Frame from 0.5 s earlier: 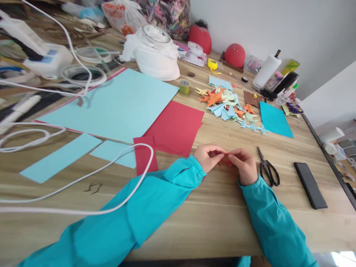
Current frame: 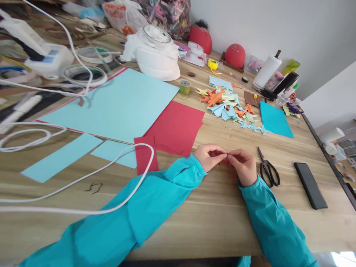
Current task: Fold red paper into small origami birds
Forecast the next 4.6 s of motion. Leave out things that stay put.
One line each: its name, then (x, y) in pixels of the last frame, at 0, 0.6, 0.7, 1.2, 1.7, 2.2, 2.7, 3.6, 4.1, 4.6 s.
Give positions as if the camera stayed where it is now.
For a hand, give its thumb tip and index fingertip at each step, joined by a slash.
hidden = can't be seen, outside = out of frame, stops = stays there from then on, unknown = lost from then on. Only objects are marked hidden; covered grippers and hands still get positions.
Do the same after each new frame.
small red origami bird: (225, 159) (225, 159) (225, 159) (224, 161) (223, 162) (223, 163) (217, 162) (217, 157) stops
left hand: (227, 155)/(227, 154) (226, 154)/(227, 154) (225, 154)/(227, 154) (225, 155)/(228, 150) (225, 156)/(228, 152) (226, 154)/(227, 151) (225, 150)/(225, 146) (216, 145)/(219, 138) (225, 149)/(224, 148) (222, 147)/(222, 147)
right hand: (227, 156)/(228, 156) (227, 155)/(225, 155) (227, 155)/(225, 154) (225, 156)/(225, 158) (226, 158)/(226, 160) (224, 157)/(225, 159) (226, 156)/(226, 156) (219, 163)/(218, 161) (226, 156)/(226, 158) (220, 162)/(219, 163)

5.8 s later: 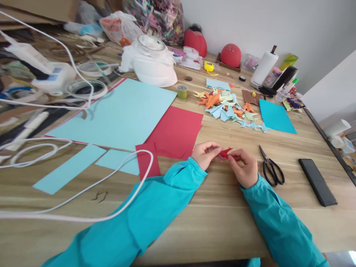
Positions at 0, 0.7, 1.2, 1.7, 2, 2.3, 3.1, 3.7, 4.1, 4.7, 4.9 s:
small red origami bird: (225, 154) (222, 160) (224, 162) (224, 162) (226, 160) (227, 156) (226, 155) stops
left hand: (224, 148)/(221, 148) (227, 153)/(226, 152) (224, 155)/(228, 157) (220, 154)/(228, 155) (222, 152)/(226, 151) (230, 157)/(221, 154) (225, 157)/(227, 153) (229, 155)/(223, 153) (228, 153)/(222, 152) (224, 150)/(220, 151) (222, 144)/(219, 140)
right hand: (229, 157)/(228, 157) (224, 163)/(226, 162) (225, 166)/(228, 165) (227, 165)/(229, 164) (228, 162)/(229, 161) (229, 157)/(230, 157) (226, 160)/(228, 157) (228, 157)/(231, 157) (231, 155)/(233, 154) (232, 155)/(234, 153) (232, 155)/(233, 156)

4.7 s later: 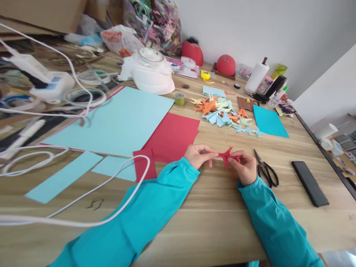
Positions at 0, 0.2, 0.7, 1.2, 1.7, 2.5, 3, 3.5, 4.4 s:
small red origami bird: (226, 156) (224, 157) (241, 145) (252, 130) (245, 131) stops
red rectangular paper piece: (175, 143) (175, 143) (175, 143) (175, 143) (175, 143) (175, 143) (182, 146) (208, 149) (219, 156)
left hand: (220, 154)/(216, 156) (218, 149)/(215, 145) (218, 149)/(215, 150) (216, 147)/(214, 150) (216, 147)/(213, 150) (203, 154)/(203, 148) (188, 151)/(174, 132) (207, 146)/(197, 131) (207, 161)/(211, 161)
right hand: (228, 159)/(230, 157) (228, 159)/(229, 160) (244, 149)/(244, 150) (254, 131)/(254, 133) (245, 139)/(251, 136) (237, 157)/(236, 156) (234, 158)/(233, 157) (226, 167)/(228, 150) (236, 167)/(228, 163)

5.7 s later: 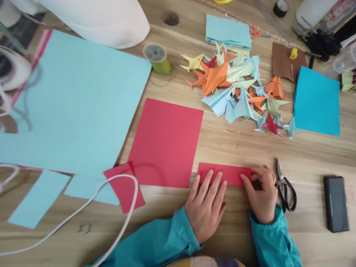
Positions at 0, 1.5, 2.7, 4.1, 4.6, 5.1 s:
red rectangular paper piece: (225, 175) (224, 174) (224, 174) (228, 180) (228, 182) (228, 188)
left hand: (226, 202)/(227, 182) (227, 202)/(227, 180) (227, 202)/(227, 179) (227, 200)/(227, 174) (225, 196)/(227, 174) (208, 198)/(207, 174)
right hand: (244, 175)/(250, 172) (248, 174)/(250, 173) (248, 173)/(252, 174) (225, 196)/(222, 185) (229, 189)/(226, 184) (240, 190)/(236, 189)

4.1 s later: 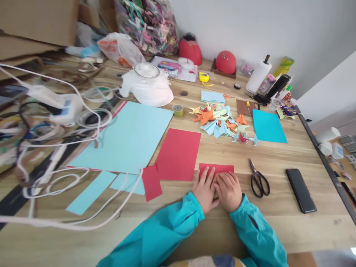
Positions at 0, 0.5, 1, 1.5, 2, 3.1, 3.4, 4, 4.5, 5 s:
left hand: (220, 196)/(218, 175) (218, 192)/(218, 174) (205, 190)/(204, 174) (207, 190)/(204, 174) (209, 190)/(206, 172) (213, 191)/(214, 176) (215, 194)/(215, 176) (198, 188)/(203, 176) (202, 172)/(204, 171) (209, 169)/(211, 167)
right hand: (216, 184)/(213, 178) (219, 180)/(217, 180) (227, 180)/(225, 183) (212, 186)/(211, 179) (210, 183)/(209, 176) (218, 184)/(216, 177) (220, 183)/(217, 177) (232, 181)/(227, 179) (229, 175)/(228, 176) (223, 168)/(228, 157)

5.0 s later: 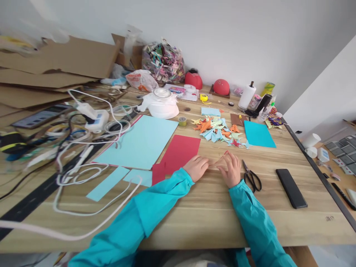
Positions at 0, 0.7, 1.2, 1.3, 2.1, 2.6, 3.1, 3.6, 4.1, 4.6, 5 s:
red rectangular paper piece: (214, 164) (212, 162) (211, 161) (212, 161) (210, 162) (213, 166) (212, 166) (211, 167) (215, 157) (205, 162) (207, 168)
left hand: (206, 165)/(208, 166) (208, 168)/(213, 165) (202, 162)/(205, 162) (202, 163)/(206, 162) (200, 163)/(202, 162) (208, 168)/(212, 165) (207, 166)/(212, 163) (205, 167)/(210, 166) (194, 158)/(198, 157) (204, 167)/(208, 158) (208, 170)/(211, 163)
right hand: (219, 166)/(222, 156) (213, 171)/(208, 168) (229, 162)/(226, 161) (225, 164)/(223, 160) (222, 166)/(217, 164) (218, 168)/(214, 166) (220, 169)/(215, 166) (217, 168)/(215, 166) (227, 161)/(225, 161) (215, 167)/(214, 172) (210, 178)/(210, 170)

